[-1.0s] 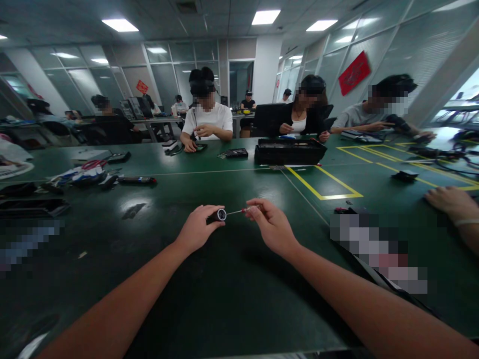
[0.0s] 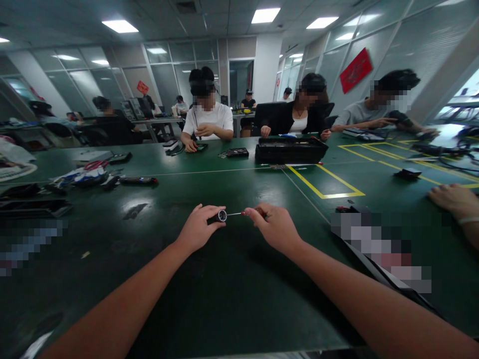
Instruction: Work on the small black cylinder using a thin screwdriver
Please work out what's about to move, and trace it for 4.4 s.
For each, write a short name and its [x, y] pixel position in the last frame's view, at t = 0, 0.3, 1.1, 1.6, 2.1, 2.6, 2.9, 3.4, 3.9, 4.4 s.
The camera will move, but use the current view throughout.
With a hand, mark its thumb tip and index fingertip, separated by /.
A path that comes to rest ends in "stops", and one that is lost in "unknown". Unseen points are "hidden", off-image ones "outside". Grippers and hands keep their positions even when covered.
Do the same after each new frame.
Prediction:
thin red-handled screwdriver: [244, 212] [247, 211] [247, 214] [252, 207] [250, 208] stops
right hand: [246, 210]/[250, 219] [248, 210]/[245, 212] [249, 213]/[246, 208] [262, 196]/[258, 202] [255, 202]/[251, 202] [254, 201]/[251, 206] [252, 204]/[250, 210] [255, 202]/[252, 204] [258, 198]/[255, 202] [254, 203]/[251, 205]

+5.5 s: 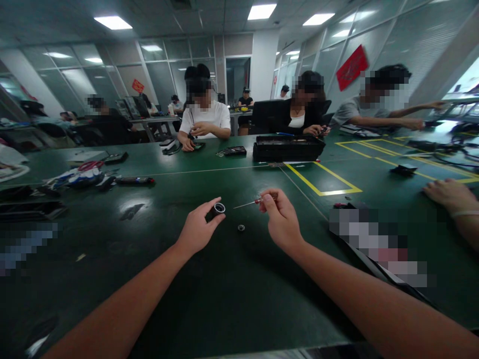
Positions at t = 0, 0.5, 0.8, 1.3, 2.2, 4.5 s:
small black cylinder: [215, 211] [227, 228] [241, 226] [216, 226] hidden [52, 235]
left hand: [223, 215]/[221, 198] [239, 233]/[236, 227] [243, 231]/[246, 224] [227, 230]/[225, 227] unknown

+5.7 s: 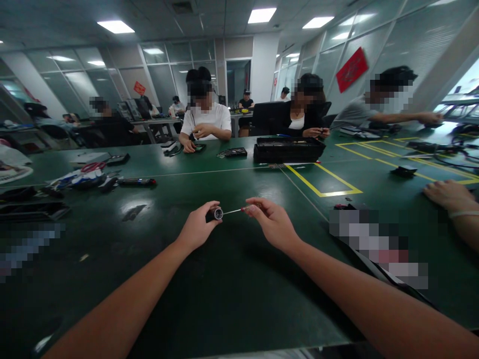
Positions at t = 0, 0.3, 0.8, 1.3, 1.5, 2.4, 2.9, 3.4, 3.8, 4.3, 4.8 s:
small black cylinder: [213, 214] [214, 215] [215, 217] [218, 219] [218, 220] [217, 218] [220, 217] [221, 219] [220, 218] [211, 209] [220, 224]
thin red-handled screwdriver: [242, 209] [242, 210] [243, 214] [246, 215] [247, 214] [246, 212] [250, 207] stops
small round cylinder insert: [219, 213] [220, 213] [221, 215] [225, 217] [225, 218] [224, 215] [227, 215] [227, 216] [231, 216] [224, 224] [224, 223]
left hand: [219, 220]/[221, 205] [221, 220]/[224, 208] [222, 221]/[225, 209] [226, 224]/[230, 213] [226, 224]/[229, 213] [226, 223]/[228, 211] [227, 222]/[230, 210] [228, 223]/[230, 210] [229, 223]/[229, 210] [216, 209]/[216, 197] [227, 228]/[224, 221]
right hand: [249, 207]/[244, 203] [247, 208]/[242, 205] [243, 210]/[250, 223] [249, 207]/[242, 210] [249, 211]/[243, 204] [250, 208]/[249, 207] [258, 197]/[255, 202] [256, 198]/[253, 203] [261, 196]/[258, 202] [264, 195]/[260, 200] [260, 197]/[257, 203]

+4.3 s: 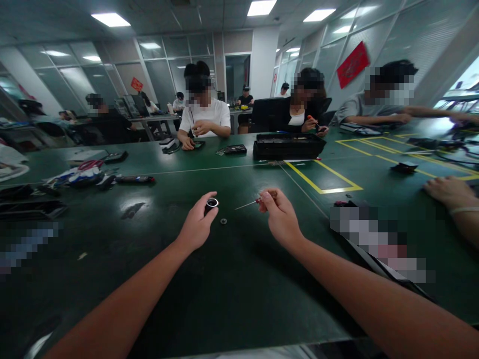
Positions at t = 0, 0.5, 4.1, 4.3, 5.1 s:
small black cylinder: [210, 206] [220, 221] hidden [60, 233] [203, 200]
left hand: [216, 207]/[216, 194] [227, 226]/[224, 218] unknown

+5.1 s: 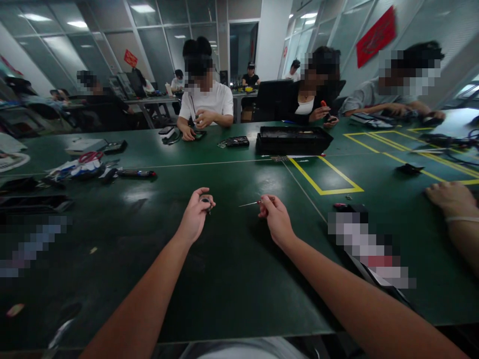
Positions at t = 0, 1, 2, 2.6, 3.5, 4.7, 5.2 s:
small black cylinder: [205, 202] [221, 213] [222, 216] [221, 214] [221, 213] [225, 217] [223, 216]
thin red-handled screwdriver: [257, 202] [250, 208] [251, 213] [249, 212] [253, 206] [253, 210] [252, 212]
left hand: [210, 206]/[208, 191] [229, 219]/[232, 204] [229, 221]/[232, 208] [227, 220]/[231, 207] [227, 218]/[230, 204] [231, 223]/[234, 209] [230, 221]/[233, 208]
right hand: [263, 196]/[261, 199] [254, 205]/[254, 210] [255, 210]/[250, 204] [252, 209]/[250, 208] [263, 198]/[259, 202] [255, 203]/[254, 210] [257, 205]/[253, 203]

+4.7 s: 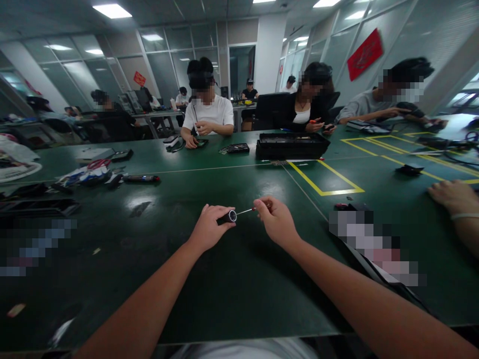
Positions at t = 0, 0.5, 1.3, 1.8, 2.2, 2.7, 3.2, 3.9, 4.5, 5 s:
small black cylinder: [226, 217] [224, 217] [225, 217] [224, 216] [226, 218] [225, 218] [226, 218] [223, 213] [226, 215] [224, 208]
left hand: [233, 223]/[235, 209] [231, 221]/[234, 209] [231, 222]/[234, 208] [231, 221]/[232, 208] [233, 224]/[235, 210] [233, 223]/[234, 209] [233, 224]/[236, 210] [229, 218]/[229, 206] [234, 220]/[233, 217] [232, 210]/[231, 211]
right hand: [255, 201]/[255, 209] [257, 203]/[253, 202] [259, 198]/[256, 202] [265, 198]/[261, 199] [256, 204]/[253, 204] [258, 203]/[255, 204] [255, 206]/[252, 206] [259, 202]/[257, 203] stops

